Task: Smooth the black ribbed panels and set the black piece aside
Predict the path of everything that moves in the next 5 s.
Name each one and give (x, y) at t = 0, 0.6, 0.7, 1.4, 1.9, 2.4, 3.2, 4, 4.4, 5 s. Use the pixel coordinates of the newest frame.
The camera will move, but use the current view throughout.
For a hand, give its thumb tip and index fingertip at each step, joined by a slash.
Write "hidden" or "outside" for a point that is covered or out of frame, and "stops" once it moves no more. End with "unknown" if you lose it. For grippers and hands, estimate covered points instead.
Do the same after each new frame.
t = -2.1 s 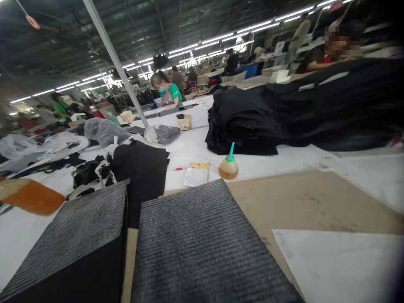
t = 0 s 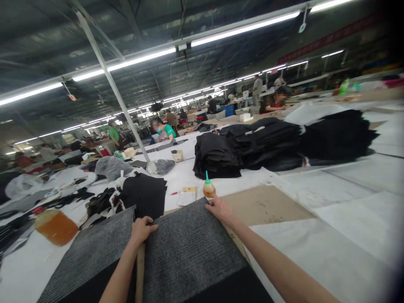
fanned stack of black panels with grey ribbed band: (188, 261) (185, 262) (186, 258) outside outside outside stops
black rectangular fabric piece: (237, 290) outside outside outside hidden outside outside hidden outside outside
left hand: (154, 226)/(149, 223) (152, 226)/(145, 222) (152, 233)/(145, 229) outside outside outside outside outside outside outside
right hand: (206, 205)/(208, 200) (214, 229)/(208, 222) (225, 244)/(216, 233) outside/(253, 294) outside outside outside outside outside outside

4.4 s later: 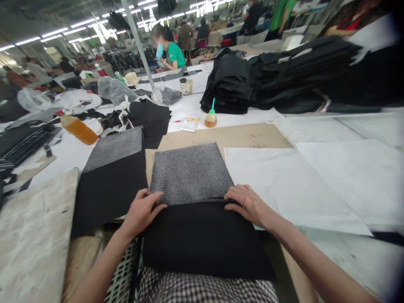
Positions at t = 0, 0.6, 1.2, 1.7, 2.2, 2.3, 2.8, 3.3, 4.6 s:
black rectangular fabric piece: (205, 240) (211, 237) (213, 235) (212, 237) (208, 239) (209, 242) (204, 241) (196, 238) (190, 236)
left hand: (163, 206)/(162, 194) (224, 204)/(226, 196) (221, 200)/(228, 196) (222, 202)/(229, 200) (221, 203)/(228, 200) (220, 204)/(227, 199) (194, 206)/(201, 203) (187, 209)/(194, 203) (154, 213)/(162, 208)
right hand: (226, 205)/(228, 203) (231, 207)/(232, 200) (243, 197)/(238, 197) (246, 202)/(239, 200) (267, 196)/(253, 188) (244, 206)/(232, 193) (234, 216)/(217, 200) (206, 214)/(198, 202) (181, 216)/(170, 206)

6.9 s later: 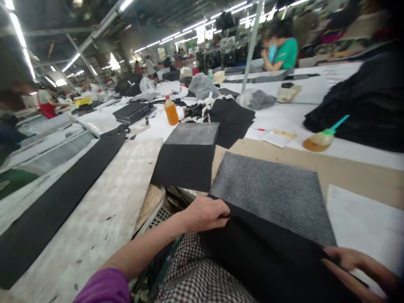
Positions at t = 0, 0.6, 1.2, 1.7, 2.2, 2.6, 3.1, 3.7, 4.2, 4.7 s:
black rectangular fabric piece: (268, 265) (264, 250) (259, 232) (143, 240) (113, 224) (91, 238) (93, 243) (87, 255) (88, 257) (91, 256)
left hand: (229, 218)/(227, 216) (218, 211)/(207, 184) (201, 287)/(205, 263) (66, 217)/(75, 208) (82, 223)/(82, 215) (66, 231)/(66, 219) (64, 240)/(65, 225) (54, 254)/(52, 240) (55, 255)/(51, 243) (54, 254)/(48, 246)

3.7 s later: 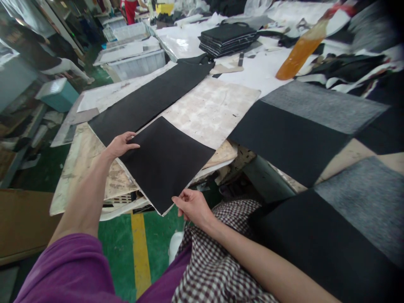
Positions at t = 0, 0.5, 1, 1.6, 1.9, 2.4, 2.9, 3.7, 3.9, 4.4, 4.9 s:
black rectangular fabric piece: (165, 162) (165, 164) (167, 165) (166, 165) (166, 164) (167, 164) (165, 162) (178, 170) (196, 157) hidden hidden
left hand: (140, 146)/(137, 136) (139, 147)/(136, 137) (138, 146)/(134, 138) (136, 148)/(130, 144) (136, 148)/(129, 147) (137, 146)/(129, 147) (133, 144)/(126, 144) unknown
right hand: (173, 198)/(179, 205) (174, 198)/(179, 205) (178, 198)/(183, 207) (179, 198)/(184, 207) (179, 198)/(184, 208) (178, 198)/(184, 208) (178, 198)/(182, 207) (177, 204)/(187, 210) (188, 217)/(205, 219) outside outside

